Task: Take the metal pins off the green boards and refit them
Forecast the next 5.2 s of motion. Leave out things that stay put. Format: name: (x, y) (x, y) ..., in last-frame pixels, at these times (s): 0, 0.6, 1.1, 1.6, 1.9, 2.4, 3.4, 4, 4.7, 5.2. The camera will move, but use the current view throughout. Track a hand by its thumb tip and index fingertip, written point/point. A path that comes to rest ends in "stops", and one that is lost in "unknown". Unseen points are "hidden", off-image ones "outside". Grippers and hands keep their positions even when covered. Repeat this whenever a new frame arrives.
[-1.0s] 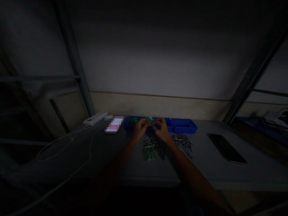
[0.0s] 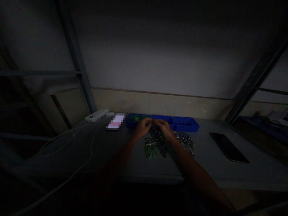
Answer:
green board in clear bag: (152, 123) (145, 117) (143, 118) (145, 119) (144, 119) (144, 119) hidden hidden hidden hidden
green board in clear bag: (151, 151) (151, 151) (151, 151) (151, 151) (151, 151) (150, 149) (154, 126) (154, 125) (154, 126) (156, 124)
left hand: (153, 123)/(154, 122) (144, 118)/(143, 116) (139, 119)/(139, 116) (144, 121)/(146, 116) (138, 121)/(140, 119) (139, 120)/(139, 118) (153, 124)/(154, 125) (157, 127)/(155, 121) (154, 131)/(156, 123) (156, 127)/(158, 120)
right hand: (155, 122)/(153, 122) (152, 125)/(150, 123) (154, 123)/(153, 123) (153, 125)/(152, 125) (150, 134)/(148, 131) (151, 155)/(144, 147) (156, 125)/(156, 125) (157, 124)/(159, 124) (157, 124)/(158, 126) (157, 121)/(158, 124)

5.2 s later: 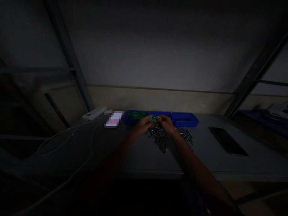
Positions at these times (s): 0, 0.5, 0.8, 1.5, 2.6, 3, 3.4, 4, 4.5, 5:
green board in clear bag: (154, 120) (155, 117) (154, 115) (154, 115) (155, 115) (155, 114) (153, 115) stops

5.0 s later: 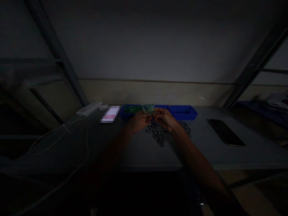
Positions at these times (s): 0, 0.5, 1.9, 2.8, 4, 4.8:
green board in clear bag: (149, 109) (150, 108) (137, 109) (136, 108) (136, 109) hidden
left hand: (151, 114)/(152, 112) (148, 111)/(146, 108) (131, 109)/(131, 105) (130, 105)/(130, 105) (133, 111)/(133, 114) (149, 122)/(150, 116)
right hand: (152, 117)/(153, 112) (151, 114)/(152, 111) (152, 117)/(151, 114) (152, 117)/(151, 115) (143, 109)/(140, 108) (179, 111)/(178, 112)

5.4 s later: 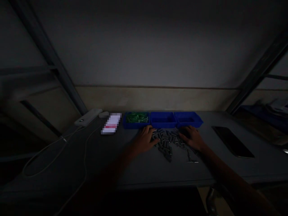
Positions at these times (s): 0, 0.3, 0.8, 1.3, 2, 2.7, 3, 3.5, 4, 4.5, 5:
pile of metal pins: (171, 142) (170, 142) (172, 147) (170, 143) (170, 146) (170, 146) (168, 145) (167, 145) (166, 142) stops
left hand: (160, 140)/(157, 131) (164, 140)/(161, 129) (167, 135)/(164, 129) (164, 134)/(164, 129) (160, 131)/(161, 127) (167, 139)/(165, 130) (165, 141)/(165, 132) (161, 137)/(159, 127) (173, 160)/(173, 143) (162, 137)/(162, 130) (163, 140)/(164, 132)
right hand: (179, 134)/(180, 128) (173, 134)/(173, 131) (164, 132)/(165, 131) (171, 141)/(170, 130) (162, 129)/(161, 130) (174, 164)/(170, 140) (167, 153)/(163, 133) (161, 148)/(158, 132) (175, 146)/(172, 135) (165, 134)/(162, 130) (164, 151)/(164, 133)

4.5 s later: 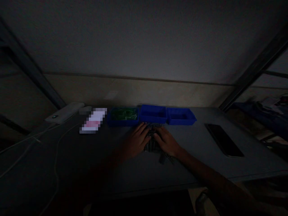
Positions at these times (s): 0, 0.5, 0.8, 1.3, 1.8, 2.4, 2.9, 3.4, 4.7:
pile of metal pins: (154, 140) (153, 141) (156, 141) (155, 147) (154, 144) stops
left hand: (151, 138)/(152, 129) (152, 141)/(154, 132) (153, 139)/(153, 129) (152, 138)/(154, 129) (152, 134)/(155, 129) (144, 131)/(146, 127) (145, 124)/(146, 122) (146, 128)/(148, 129) (151, 127)/(151, 127)
right hand: (154, 135)/(152, 129) (151, 154)/(153, 133) (158, 152)/(159, 136) (153, 140)/(149, 129) (154, 148)/(153, 130) (151, 128)/(148, 121) (163, 120)/(162, 116) (166, 124)/(162, 121) (153, 128)/(152, 126)

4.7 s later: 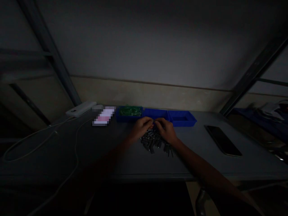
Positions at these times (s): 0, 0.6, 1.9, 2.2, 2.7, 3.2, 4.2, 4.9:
left hand: (154, 121)/(153, 122) (153, 122)/(153, 125) (152, 122)/(151, 128) (154, 126)/(155, 123) (151, 122)/(152, 126) (146, 119)/(147, 115) (147, 120)/(149, 118) (151, 121)/(151, 118)
right hand: (156, 122)/(154, 121) (156, 124)/(155, 125) (156, 125)/(155, 126) (157, 123)/(157, 128) (153, 124)/(152, 124) (148, 113)/(148, 119) (149, 120)/(149, 122) (153, 121)/(153, 121)

